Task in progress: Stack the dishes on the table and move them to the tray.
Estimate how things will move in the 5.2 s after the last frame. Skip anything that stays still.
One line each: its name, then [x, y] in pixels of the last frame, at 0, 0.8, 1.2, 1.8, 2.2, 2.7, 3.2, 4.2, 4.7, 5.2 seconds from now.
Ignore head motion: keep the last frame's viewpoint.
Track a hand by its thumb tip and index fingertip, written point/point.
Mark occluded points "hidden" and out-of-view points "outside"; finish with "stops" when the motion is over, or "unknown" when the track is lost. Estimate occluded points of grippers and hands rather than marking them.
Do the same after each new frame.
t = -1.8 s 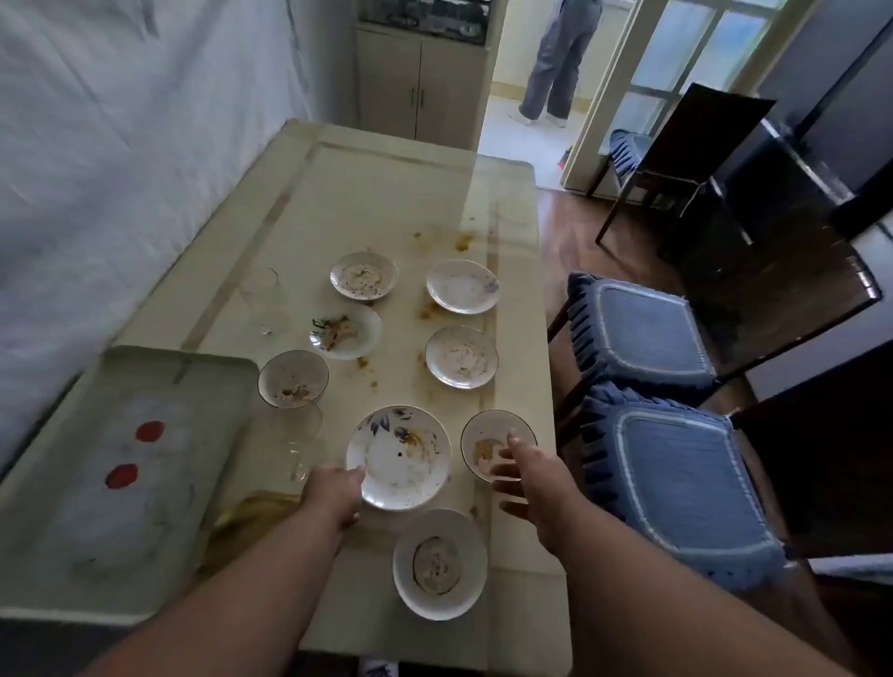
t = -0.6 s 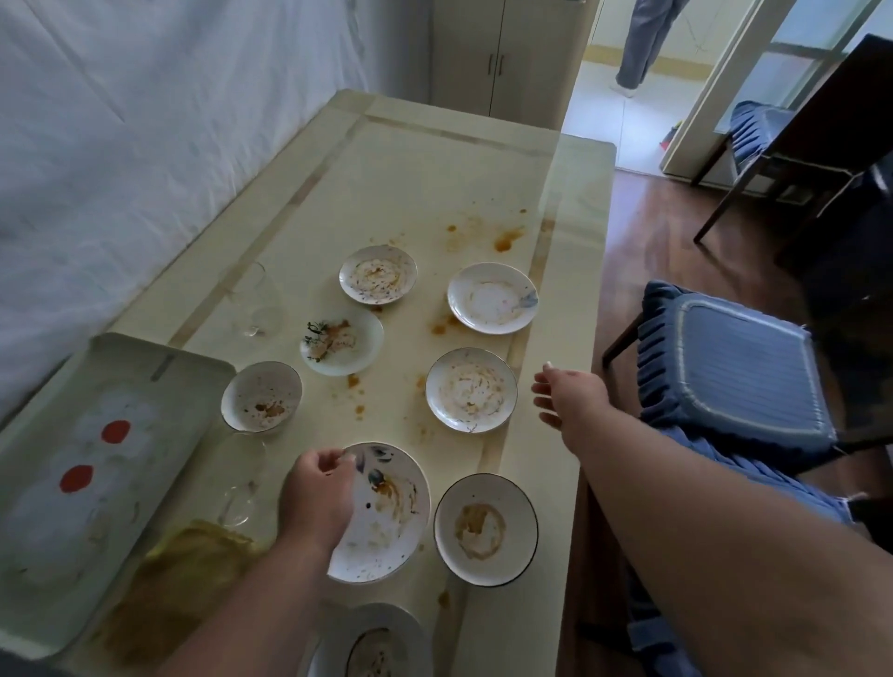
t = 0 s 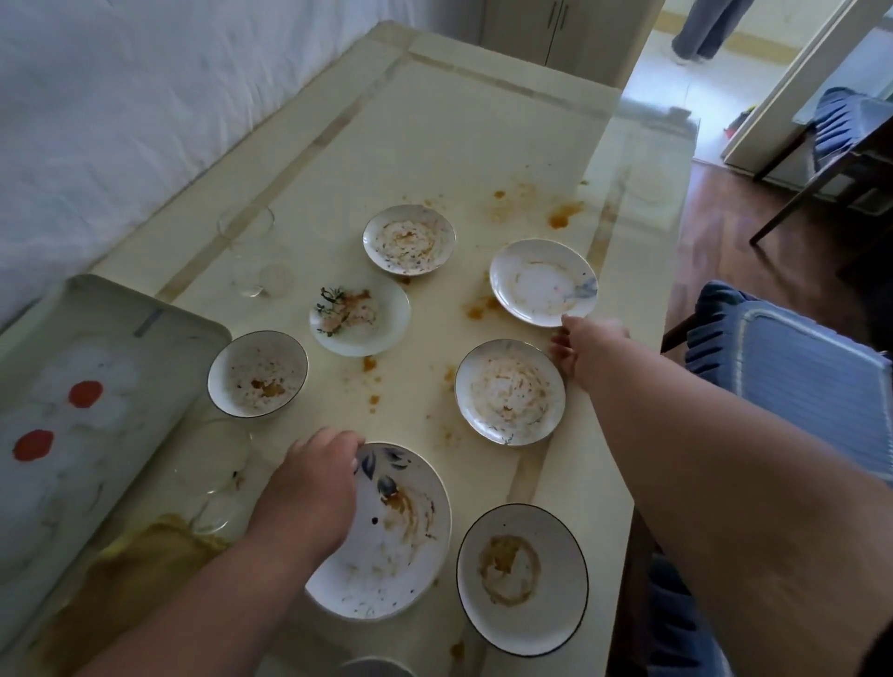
large white plate with dark leaf pattern: [381, 530] [405, 480] [407, 510] [327, 510] [319, 534] hidden hidden hidden hidden hidden
white plate with blue flower motif: [544, 282] [503, 330] [440, 422] [422, 470] [424, 477] [417, 483] [396, 448] [417, 443] [367, 436] [366, 435]
medium white plate with dark rim: [511, 392] [511, 392] [511, 392] [511, 392] [511, 392] [511, 392] [511, 392] [455, 370] [432, 424] [429, 426]
left hand: [343, 453]/[358, 440] [338, 440]/[345, 440] [334, 449]/[343, 451] [317, 486]/[321, 485] [316, 512]/[325, 502] [337, 518]/[338, 515] [330, 490]/[333, 482] [369, 447]/[364, 447] [360, 459]/[360, 441] [365, 487]/[361, 456]
right hand: [558, 323]/[563, 338] [558, 383]/[558, 389] [518, 462]/[517, 474] [513, 510]/[510, 527] [503, 513]/[498, 489] [491, 505]/[488, 468] [559, 408]/[568, 438] [506, 377]/[513, 392] [483, 417]/[492, 431] [475, 407]/[491, 431]

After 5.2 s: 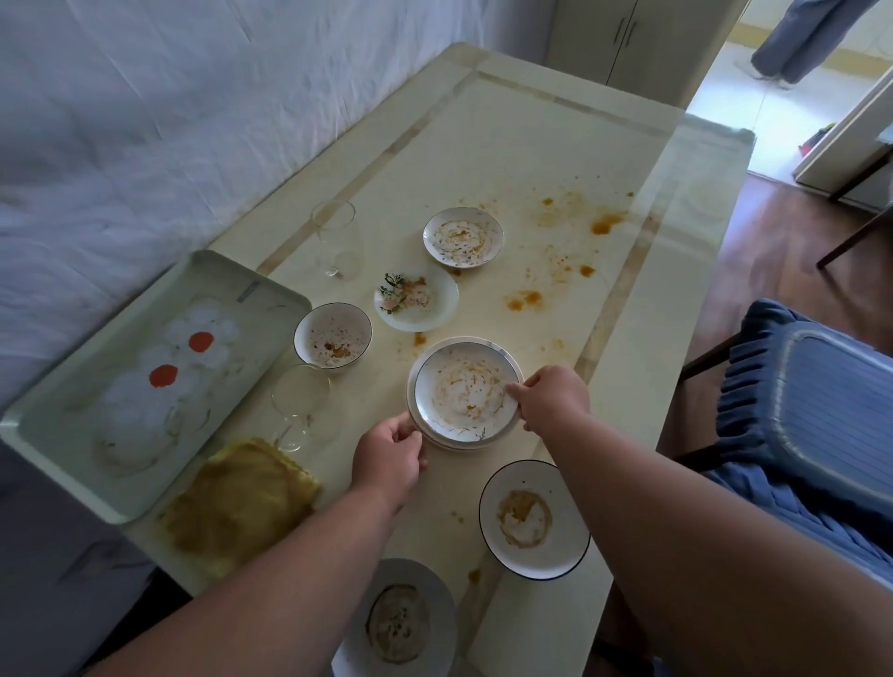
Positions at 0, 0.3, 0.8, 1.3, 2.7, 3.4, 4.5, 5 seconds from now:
small white speckled plate: [463, 237] [463, 237] [463, 237] [463, 237] [477, 400] [484, 413] hidden hidden
small pale saucer with food scraps: [416, 296] [416, 296] [416, 296] [416, 296] [447, 347] [450, 374] [477, 379] [424, 278]
left hand: [410, 436]/[408, 412] [405, 446]/[395, 420] [381, 245]/[382, 243] [375, 285]/[373, 289] [401, 357]/[400, 364] [406, 375]/[408, 388] [440, 387]/[437, 401] [362, 292]/[365, 299]
right hand: [508, 382]/[520, 404] [501, 385]/[524, 405] [512, 287]/[521, 313] [489, 258]/[491, 278] [525, 398]/[519, 408] [516, 398]/[524, 422] [535, 365]/[529, 386] [511, 247]/[505, 276]

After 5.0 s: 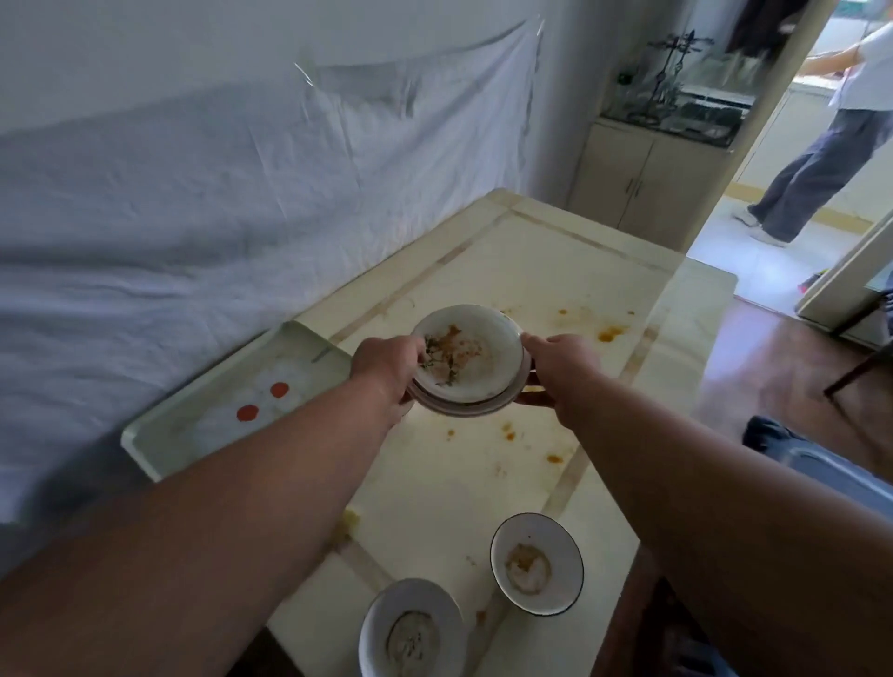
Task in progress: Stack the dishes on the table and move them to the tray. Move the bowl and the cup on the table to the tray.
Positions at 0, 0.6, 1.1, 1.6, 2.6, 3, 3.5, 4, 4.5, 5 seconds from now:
small pale saucer with food scraps: [466, 353] [265, 353] [207, 426] [200, 414] [190, 413] stops
plain white bowl with brown ring stain: [412, 632] [412, 632] [412, 632] [412, 632] [412, 632] [406, 631] [432, 592] [450, 595] [441, 602] [434, 560]
large white bowl with black rim: [536, 564] [536, 564] [536, 564] [536, 564] [536, 564] [531, 553] [510, 509] [461, 539] [453, 548] [441, 512]
left hand: [426, 357]/[424, 363] [200, 341]/[220, 351] [141, 423]/[163, 445] [149, 389]/[148, 404] [374, 531]/[371, 529] [376, 622]/[376, 625] [391, 593]/[396, 594] [414, 559]/[425, 559] [407, 575]/[425, 561] [392, 516]/[408, 518]
right hand: [526, 339]/[520, 358] [312, 340]/[303, 348] [227, 395]/[240, 405] [230, 376]/[237, 392] [576, 499]/[579, 523] [567, 560]/[576, 590] [557, 536]/[547, 558] [505, 539]/[509, 565] [497, 567]/[501, 591] [469, 519]/[471, 555]

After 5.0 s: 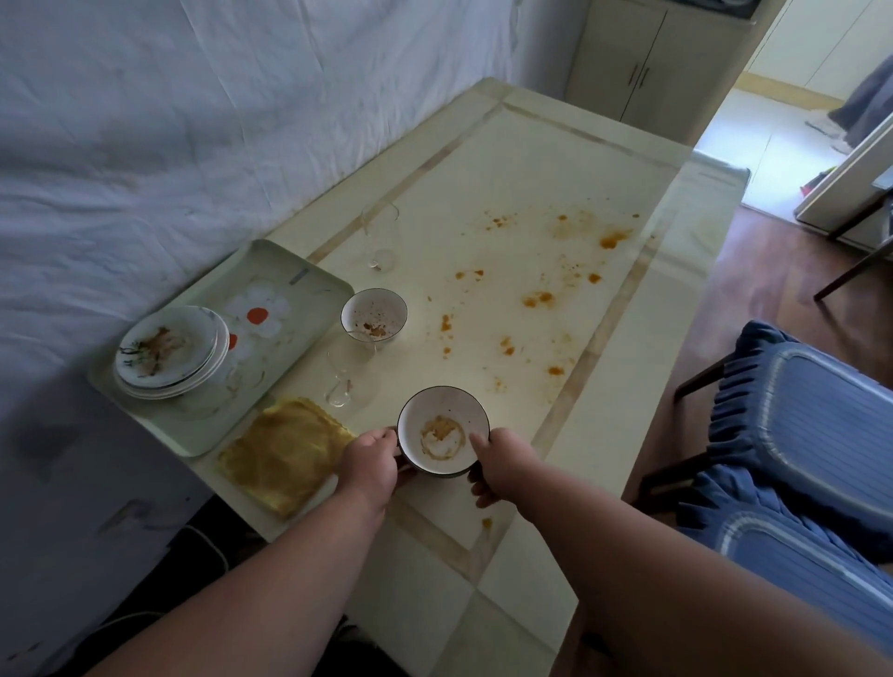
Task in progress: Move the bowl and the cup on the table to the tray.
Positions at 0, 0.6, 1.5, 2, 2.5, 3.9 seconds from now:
large white bowl with black rim: [444, 430] [457, 458] [457, 458] [457, 458] [457, 458] [487, 406]
small white bowl with dark rim: [374, 315] [374, 315] [459, 277] [457, 395] [442, 418] [467, 347]
left hand: [395, 435]/[411, 437] [296, 266]/[305, 272] [437, 215]/[432, 258] [425, 365]/[430, 398] [418, 384]/[427, 429] [406, 280]/[445, 338]
right hand: [475, 433]/[478, 468] [460, 289]/[461, 323] [523, 252]/[493, 294] [509, 351]/[487, 388] [469, 375]/[480, 427] [515, 298]/[498, 345]

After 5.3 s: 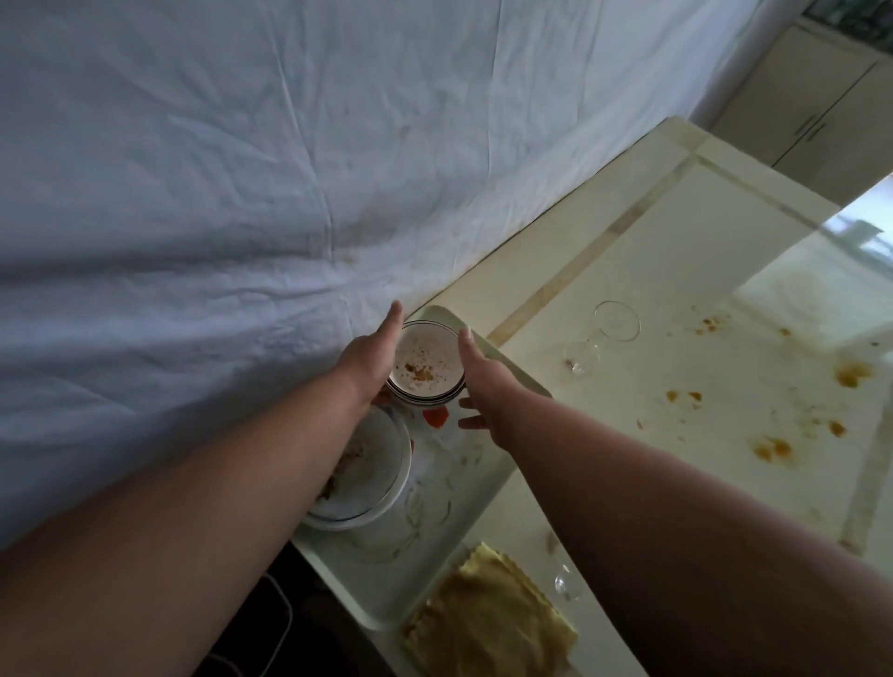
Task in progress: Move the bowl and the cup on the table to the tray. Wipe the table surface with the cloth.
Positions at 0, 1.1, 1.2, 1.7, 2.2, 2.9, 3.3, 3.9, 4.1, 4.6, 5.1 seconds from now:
clear glass cup: [603, 336] [603, 336] [616, 328] [566, 338] [512, 399] stops
clear glass cup: [569, 569] [569, 569] [569, 569] [569, 569] [598, 549] [457, 509] [433, 500] [428, 512] stops
yellow cleaning cloth: [488, 618] [488, 618] [488, 618] [488, 618] [488, 618] [488, 618] [488, 618] [488, 618] [468, 642] [631, 638] outside
left hand: [398, 295]/[406, 353] [643, 358]/[602, 285] [641, 352]/[608, 294] [608, 362]/[571, 302] [550, 429]/[513, 363] [440, 341]/[384, 319] [390, 346]/[357, 348] [348, 406]/[353, 413] [318, 534]/[344, 554] [549, 665]/[524, 653] [589, 576]/[549, 532]
right hand: [461, 321]/[465, 365] [629, 442]/[636, 454] [631, 478]/[639, 466] [607, 588]/[609, 481] [594, 591]/[604, 496] [450, 549]/[466, 456] [425, 534]/[441, 452] [484, 610]/[485, 537] outside/[468, 608] outside/[642, 614] outside/[750, 618]

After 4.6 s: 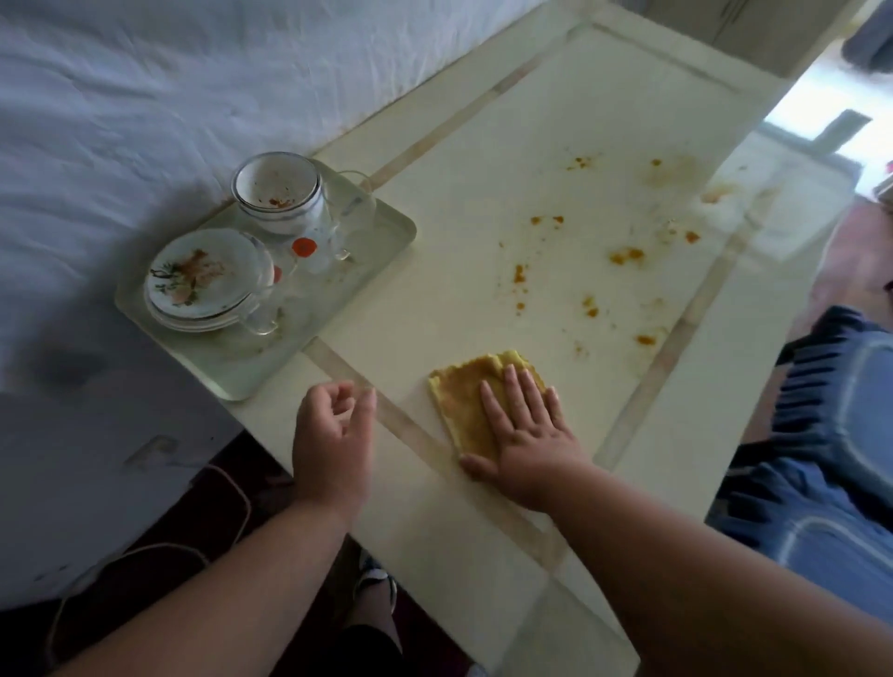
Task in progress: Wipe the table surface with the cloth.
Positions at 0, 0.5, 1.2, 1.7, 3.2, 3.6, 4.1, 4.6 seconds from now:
yellow cleaning cloth: [481, 405] [596, 434] [478, 299] [564, 335] [625, 429] [539, 524] [626, 396] [692, 376]
left hand: [368, 387]/[355, 390] [436, 350]/[412, 331] [424, 351]/[400, 318] [425, 349]/[429, 316] [434, 362]/[418, 331] [445, 372]/[431, 330] [436, 365]/[429, 332] [475, 358]/[428, 338]
right hand: [463, 453]/[487, 380] [552, 422]/[581, 372] [430, 275]/[456, 241] [521, 307]/[545, 267] [575, 404]/[602, 364] [461, 525]/[509, 473] [579, 388]/[579, 347] [659, 351]/[675, 313]

